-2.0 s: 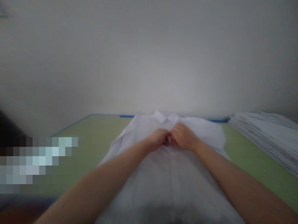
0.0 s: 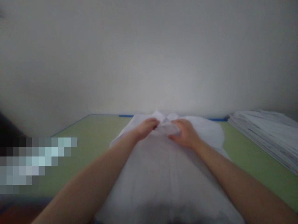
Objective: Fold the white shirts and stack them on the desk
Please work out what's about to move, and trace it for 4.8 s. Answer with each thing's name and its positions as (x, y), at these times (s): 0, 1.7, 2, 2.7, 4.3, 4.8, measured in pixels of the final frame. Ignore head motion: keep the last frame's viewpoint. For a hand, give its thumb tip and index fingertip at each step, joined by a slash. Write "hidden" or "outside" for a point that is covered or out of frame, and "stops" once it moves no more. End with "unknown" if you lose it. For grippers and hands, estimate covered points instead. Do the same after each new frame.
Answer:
white long-sleeved shirt: (169, 162) (169, 163) (170, 162) (163, 172) (146, 179) (153, 179)
left hand: (160, 123)/(161, 127) (163, 124)/(162, 127) (149, 126)/(148, 126) (106, 164)/(101, 164) outside (93, 91)/(95, 84)
right hand: (169, 136)/(172, 123) (173, 133)/(167, 123) (183, 132)/(180, 133) (186, 146)/(182, 140) (127, 154)/(129, 146) (96, 96)/(104, 87)

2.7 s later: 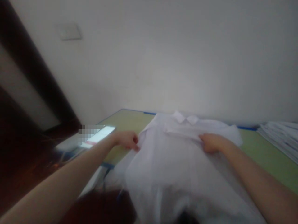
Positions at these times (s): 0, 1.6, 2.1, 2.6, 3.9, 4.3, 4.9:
white long-sleeved shirt: (181, 166) (169, 165) (177, 165) (177, 165) (187, 160) (187, 156) (188, 156)
left hand: (137, 148)/(133, 148) (77, 71)/(58, 56) (140, 92)/(139, 87) (138, 106)/(135, 101) (161, 115)/(163, 114) (160, 112)/(160, 113) (232, 145)/(222, 140)
right hand: (204, 147)/(200, 142) (153, 143)/(154, 138) (142, 96)/(146, 89) (161, 59)/(162, 59) unknown

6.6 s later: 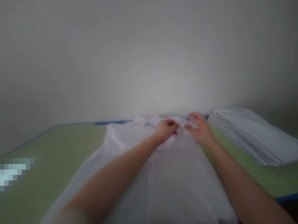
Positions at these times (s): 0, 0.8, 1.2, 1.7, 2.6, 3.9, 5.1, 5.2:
left hand: (180, 126)/(178, 129) (183, 129)/(183, 129) (181, 128)/(182, 128) (182, 129)/(182, 131) (182, 131)/(182, 131) (182, 129)/(181, 129) (179, 132)/(181, 131) (179, 132)/(180, 131)
right hand: (185, 126)/(185, 125) (182, 128)/(180, 130) (182, 128)/(181, 127) (183, 127)/(183, 126) (184, 129)/(182, 128) (182, 127)/(183, 126) (181, 128)/(188, 130) (180, 129)/(187, 131)

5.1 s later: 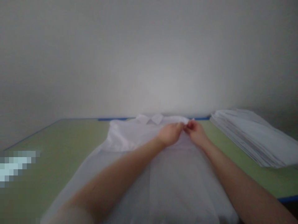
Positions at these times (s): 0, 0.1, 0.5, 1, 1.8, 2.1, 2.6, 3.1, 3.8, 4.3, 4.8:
left hand: (182, 130)/(183, 129) (182, 130)/(182, 129) (180, 128)/(181, 129) (179, 129)/(181, 129) (182, 130)/(185, 128) (182, 128)/(182, 128) (178, 126)/(176, 130) (178, 128)/(177, 132) (180, 127)/(178, 133) stops
right hand: (183, 127)/(190, 129) (182, 128)/(189, 130) (181, 130)/(187, 128) (182, 131)/(189, 132) (183, 129)/(186, 128) (184, 127)/(188, 126) (184, 126)/(186, 127) (181, 129)/(182, 130) (183, 129)/(185, 132) (184, 130)/(183, 131) (182, 130)/(182, 131)

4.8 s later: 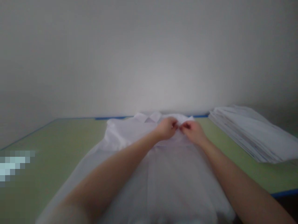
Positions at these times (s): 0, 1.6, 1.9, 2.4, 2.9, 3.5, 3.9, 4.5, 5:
left hand: (177, 127)/(177, 128) (179, 120)/(171, 123) (173, 114)/(170, 122) (173, 110)/(171, 119) (175, 128)/(185, 113) (173, 123)/(178, 126) (172, 122)/(173, 123) (182, 124)/(179, 124) (184, 127)/(182, 128)
right hand: (181, 128)/(181, 129) (184, 128)/(182, 129) (184, 124)/(182, 122) (186, 126)/(189, 127) (189, 128)/(188, 130) (184, 128)/(180, 126) (182, 127)/(180, 128) (184, 126)/(185, 132) (187, 127)/(190, 133)

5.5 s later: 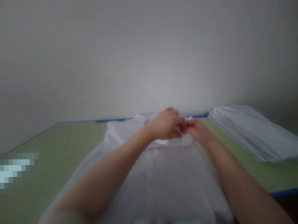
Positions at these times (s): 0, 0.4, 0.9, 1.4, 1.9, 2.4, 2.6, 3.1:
white long-sleeved shirt: (150, 165) (150, 165) (150, 165) (152, 165) (151, 168) stops
left hand: (182, 134)/(181, 130) (180, 130)/(184, 121) (174, 132)/(171, 124) (169, 139)/(167, 122) (156, 148)/(155, 150) (150, 148)/(150, 148) (162, 152)/(159, 144) (152, 149)/(149, 149)
right hand: (180, 130)/(181, 133) (178, 129)/(179, 129) (185, 121)/(186, 112) (193, 123)/(192, 115) (197, 130)/(198, 117) (200, 115)/(197, 100) (199, 113)/(193, 99) (197, 116)/(195, 104)

